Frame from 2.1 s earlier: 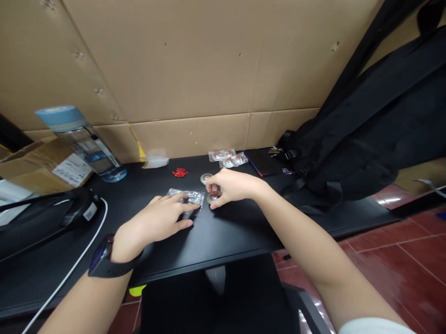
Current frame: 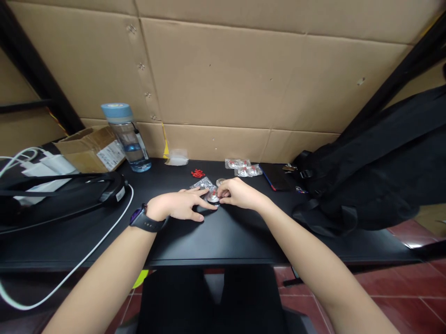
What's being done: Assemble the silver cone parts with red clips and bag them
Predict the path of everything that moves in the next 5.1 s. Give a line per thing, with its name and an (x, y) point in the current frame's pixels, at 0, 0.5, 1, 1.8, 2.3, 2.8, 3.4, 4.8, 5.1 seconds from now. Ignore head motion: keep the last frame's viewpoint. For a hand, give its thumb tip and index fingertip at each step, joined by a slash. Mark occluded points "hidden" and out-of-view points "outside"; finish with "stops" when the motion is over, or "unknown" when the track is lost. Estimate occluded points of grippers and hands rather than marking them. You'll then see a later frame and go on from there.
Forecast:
clear plastic bag: (204, 188) (207, 194) (203, 190) (204, 186) (207, 185) (208, 187) (206, 179) hidden hidden
silver cone part: (214, 197) (210, 189) (204, 186) (207, 185) (209, 185) (209, 187) (208, 177) hidden hidden
left hand: (201, 222)/(215, 209) (202, 225)/(214, 211) (195, 197)/(197, 191) (202, 201)/(204, 190) (200, 189)/(204, 177) (202, 193)/(206, 187) (201, 176)/(201, 166) (196, 178)/(199, 176) (197, 177)/(196, 178)
right hand: (219, 203)/(218, 201) (208, 188)/(212, 183) (211, 195)/(210, 188) (210, 188)/(209, 190) (215, 188)/(211, 179) (212, 191)/(208, 187) (211, 185)/(210, 187) (218, 191)/(214, 180) (219, 187)/(217, 175)

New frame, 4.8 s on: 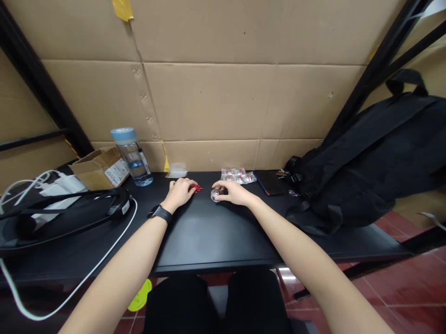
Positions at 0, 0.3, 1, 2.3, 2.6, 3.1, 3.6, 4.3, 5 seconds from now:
silver cone part: hidden (217, 188) (214, 186) (216, 188) (231, 194) (220, 194) (217, 187) (209, 183) (209, 187)
small red clip: (197, 187) (197, 188) (210, 186) (212, 187) hidden hidden hidden hidden hidden
small red clip: hidden hidden hidden hidden (198, 188) (200, 189) (205, 185) stops
left hand: (195, 188)/(198, 187) (195, 188)/(195, 188) (208, 188)/(210, 189) (205, 183)/(207, 184) (197, 193)/(201, 188) (200, 192)/(202, 192) (205, 186)/(205, 188) unknown
right hand: (216, 200)/(212, 189) (216, 195)/(214, 185) (212, 195)/(211, 181) (218, 186)/(219, 190) (233, 191)/(236, 192) (218, 201)/(213, 194) (218, 194)/(218, 185) (209, 191)/(215, 185) (212, 185)/(212, 190)

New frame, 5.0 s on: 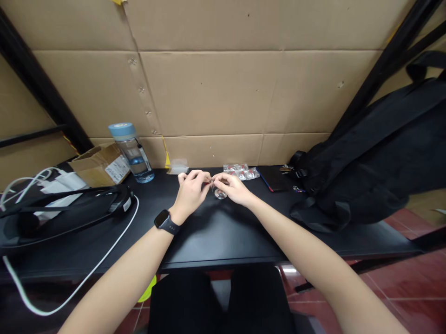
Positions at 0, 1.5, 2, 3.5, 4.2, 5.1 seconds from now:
silver cone part: (220, 194) (220, 194) (220, 194) (210, 184) (212, 178) (212, 181)
left hand: (209, 183)/(210, 181) (202, 186)/(204, 182) (178, 179)/(181, 176) (205, 180)/(205, 184) stops
right hand: (214, 182)/(215, 186) (222, 187)/(224, 190) (225, 185)/(225, 186) (229, 169)/(229, 172) (216, 177)/(215, 180) (214, 178)/(213, 176)

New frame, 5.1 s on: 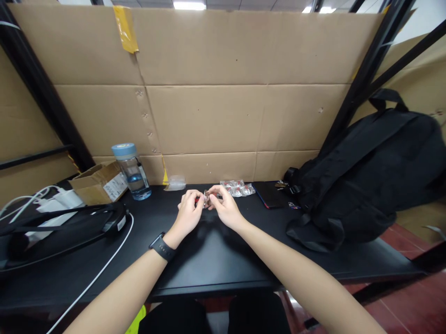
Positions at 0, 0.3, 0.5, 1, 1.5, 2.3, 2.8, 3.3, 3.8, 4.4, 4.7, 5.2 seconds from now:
silver cone part: (207, 199) (209, 201) (212, 199) (225, 191) (233, 187) (233, 190) (242, 254) (228, 254) (223, 243) (220, 244) (220, 249) (221, 248)
clear plastic bag: (212, 197) (212, 197) (212, 197) (212, 197) (222, 222) (227, 227) (216, 247) (217, 249) (221, 253) (219, 248) (220, 253) (220, 252)
left hand: (203, 197)/(204, 201) (205, 200)/(205, 203) (206, 201)/(206, 204) (213, 213)/(213, 208) (219, 219)/(224, 209) (226, 242)/(227, 241) (223, 287)/(230, 259) (223, 294)/(233, 267) (218, 280)/(228, 276) (210, 251)/(209, 256) (209, 249)/(207, 256) (210, 256)/(215, 239)
right hand: (209, 196)/(208, 194) (208, 201)/(205, 194) (208, 207)/(206, 196) (220, 198)/(220, 189) (225, 195)/(226, 186) (224, 201)/(225, 191) (237, 262)/(238, 254) (231, 263)/(228, 257) (231, 245)/(230, 231) (232, 248)/(231, 252) (233, 244)/(233, 244) (229, 252)/(222, 242)

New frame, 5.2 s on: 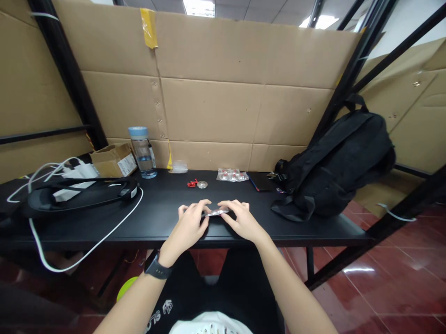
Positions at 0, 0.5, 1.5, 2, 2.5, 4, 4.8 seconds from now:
silver cone part: (216, 212) (213, 218) (214, 210) (214, 208) (214, 210) (222, 209) (225, 172)
clear plastic bag: (215, 212) (213, 218) (212, 209) (212, 208) (213, 209) (221, 209) (225, 173)
clear plastic bag: hidden hidden (180, 166) (180, 167) (206, 169) (219, 184) (223, 188)
left hand: (207, 217)/(212, 205) (203, 214)/(205, 200) (183, 178)/(184, 176) (178, 171)/(178, 175) (199, 175)/(200, 176) (214, 192)/(217, 190) (195, 187)/(197, 176)
right hand: (223, 215)/(217, 208) (223, 217)/(219, 207) (222, 218)/(216, 212) (222, 219)/(216, 210) (222, 219)/(217, 211) (227, 213)/(226, 209) (223, 173)/(220, 171)

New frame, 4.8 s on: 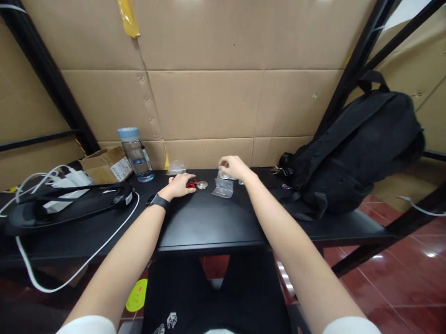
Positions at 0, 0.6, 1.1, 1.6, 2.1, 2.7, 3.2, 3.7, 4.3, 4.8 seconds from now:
silver cone part: (202, 185) (204, 186) (203, 184) (207, 175) (203, 174) (202, 174) (211, 172) (205, 176) stops
small red clip: (192, 184) (196, 185) (195, 185) (199, 176) (201, 174) (201, 174) hidden hidden hidden hidden
small red clip: hidden hidden hidden hidden hidden hidden (195, 186) (197, 181) (200, 174) (201, 173)
left hand: (194, 189)/(195, 177) (193, 186)/(198, 183) (193, 187)/(196, 188) (200, 178)/(200, 178) (201, 175)/(202, 174) (200, 175)/(201, 176) (189, 185)/(198, 183) (194, 188)/(196, 190) (199, 175)/(200, 176) (201, 177)/(201, 168)
right hand: (222, 173)/(219, 170) (207, 188)/(205, 186) (206, 185)/(205, 178) (207, 182)/(206, 172) (202, 181)/(203, 172) (201, 179)/(204, 173) (206, 176)/(210, 171) (203, 181)/(206, 173) stops

